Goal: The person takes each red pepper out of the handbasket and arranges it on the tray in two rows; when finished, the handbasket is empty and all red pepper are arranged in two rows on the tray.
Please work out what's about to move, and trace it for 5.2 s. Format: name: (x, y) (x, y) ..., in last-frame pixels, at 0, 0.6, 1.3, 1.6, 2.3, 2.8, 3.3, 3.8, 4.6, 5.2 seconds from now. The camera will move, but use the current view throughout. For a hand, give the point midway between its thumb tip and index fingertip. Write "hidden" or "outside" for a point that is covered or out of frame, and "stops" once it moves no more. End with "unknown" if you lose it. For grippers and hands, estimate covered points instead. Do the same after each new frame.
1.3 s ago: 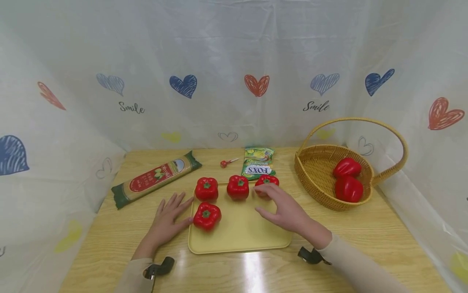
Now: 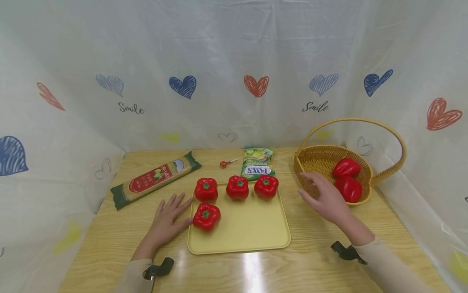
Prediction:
red bell pepper: (349, 190) (349, 190) (347, 188) (346, 187) (341, 187) (335, 186) (334, 185) (331, 187) stops
right hand: (300, 185) (321, 180) (339, 179) (339, 181) (339, 182) (334, 181) (332, 178) (328, 181) stops

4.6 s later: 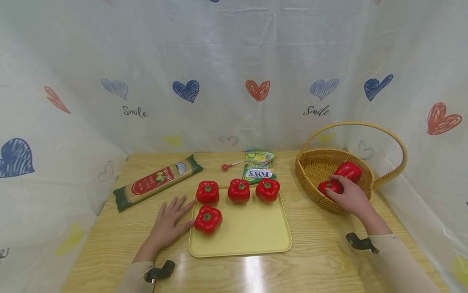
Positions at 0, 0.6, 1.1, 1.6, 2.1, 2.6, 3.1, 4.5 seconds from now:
red bell pepper: (331, 190) (330, 189) (330, 189) (330, 190) (331, 187) (331, 184) (332, 182) (318, 191)
right hand: (328, 184) (329, 184) (328, 186) (328, 185) (329, 184) (331, 180) (331, 178) (316, 189)

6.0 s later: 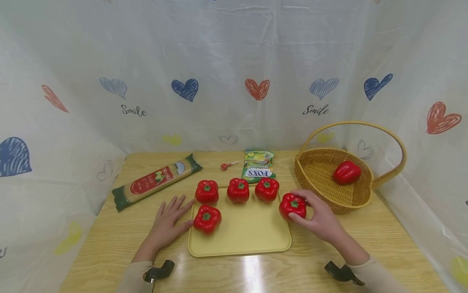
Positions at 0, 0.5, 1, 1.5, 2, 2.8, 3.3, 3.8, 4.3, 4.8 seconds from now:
red bell pepper: (292, 207) (282, 211) (272, 214) (260, 214) (250, 215) (242, 216) stops
right hand: (290, 206) (279, 210) (267, 213) (255, 214) (244, 215) (236, 217) (235, 217) (237, 216) (243, 214) (252, 213)

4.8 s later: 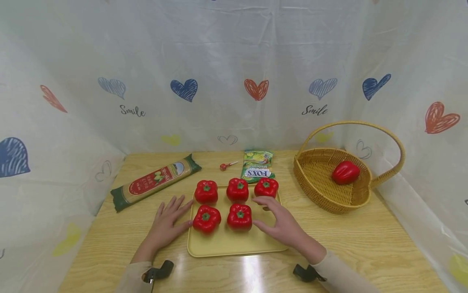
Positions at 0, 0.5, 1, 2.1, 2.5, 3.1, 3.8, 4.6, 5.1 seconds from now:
right hand: (251, 213) (266, 207) (282, 199) (315, 181) (323, 174) (337, 163) (343, 157) (344, 159) (344, 163)

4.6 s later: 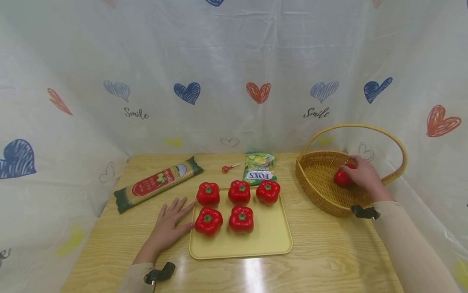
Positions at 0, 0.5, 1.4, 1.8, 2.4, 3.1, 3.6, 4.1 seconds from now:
red bell pepper: (346, 176) (344, 176) (339, 176) (338, 177) (336, 177) (333, 180) stops
right hand: (346, 162) (346, 165) (340, 169) (338, 171) (333, 171) (328, 176) stops

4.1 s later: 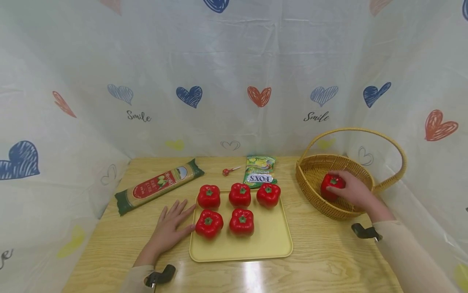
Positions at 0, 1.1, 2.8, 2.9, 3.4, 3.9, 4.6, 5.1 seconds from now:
red bell pepper: (333, 186) (333, 186) (330, 185) (328, 185) (318, 194) (306, 204) (293, 213) (282, 218)
right hand: (328, 181) (329, 181) (326, 182) (324, 183) (312, 192) (300, 204) (286, 214) (275, 219)

